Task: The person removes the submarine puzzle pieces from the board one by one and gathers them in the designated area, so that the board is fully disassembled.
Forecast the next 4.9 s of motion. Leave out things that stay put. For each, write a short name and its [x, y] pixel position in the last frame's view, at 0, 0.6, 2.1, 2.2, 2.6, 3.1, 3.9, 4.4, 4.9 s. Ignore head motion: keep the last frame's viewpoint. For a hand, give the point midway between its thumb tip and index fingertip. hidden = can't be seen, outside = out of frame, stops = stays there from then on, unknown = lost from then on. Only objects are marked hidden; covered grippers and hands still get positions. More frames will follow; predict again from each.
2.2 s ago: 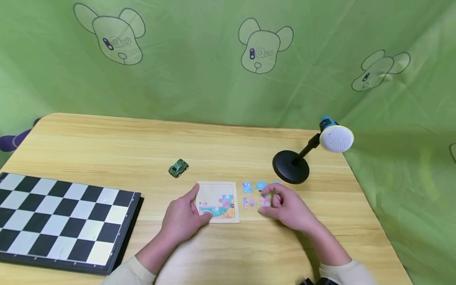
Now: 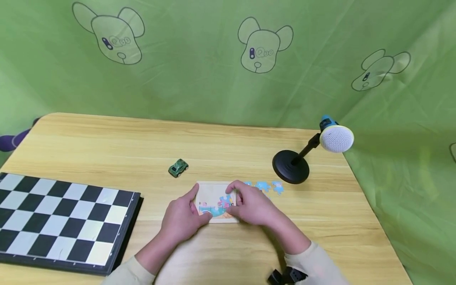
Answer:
blue and pink jigsaw piece: [225, 201] [228, 203] [279, 203] stops
right hand: [237, 201] [243, 203] [292, 203] [292, 202] [287, 200] [255, 200] [221, 207] [220, 211] [220, 211]

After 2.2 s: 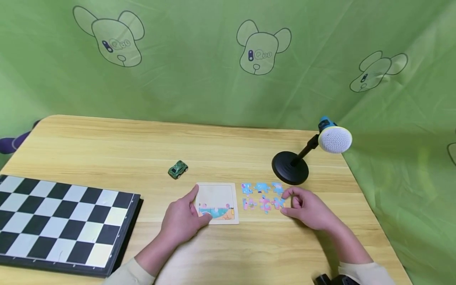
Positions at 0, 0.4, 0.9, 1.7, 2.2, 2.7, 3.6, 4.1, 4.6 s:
orange and teal corner jigsaw piece: [204, 210] [204, 210] [204, 210] [204, 210] [205, 213] [205, 213] [205, 209] [229, 213] [246, 222]
right hand: [292, 203] [287, 201] [255, 201] [220, 208] [219, 212] [220, 212] [220, 210] [242, 212] [259, 221]

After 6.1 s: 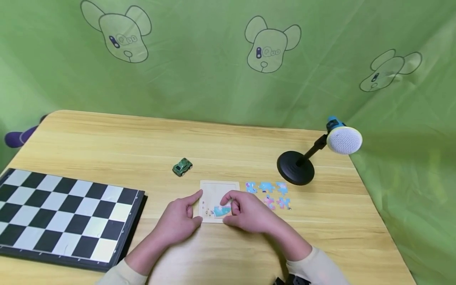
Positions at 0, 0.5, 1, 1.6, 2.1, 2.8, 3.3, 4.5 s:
teal edge jigsaw piece: [221, 211] [221, 211] [220, 213] [227, 214] [256, 217] [271, 224] [270, 225] hidden
right hand: [233, 211] [234, 212] [233, 213] [241, 217] [268, 219] [284, 226] [281, 222] [243, 208]

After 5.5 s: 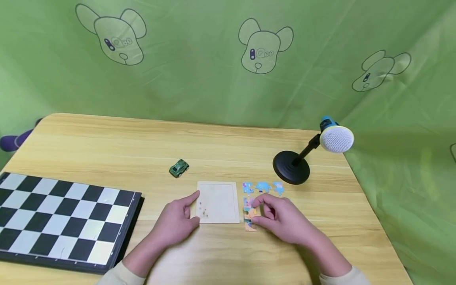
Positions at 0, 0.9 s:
orange corner jigsaw piece: [252, 212] [285, 222]
right hand: [263, 213] [294, 222]

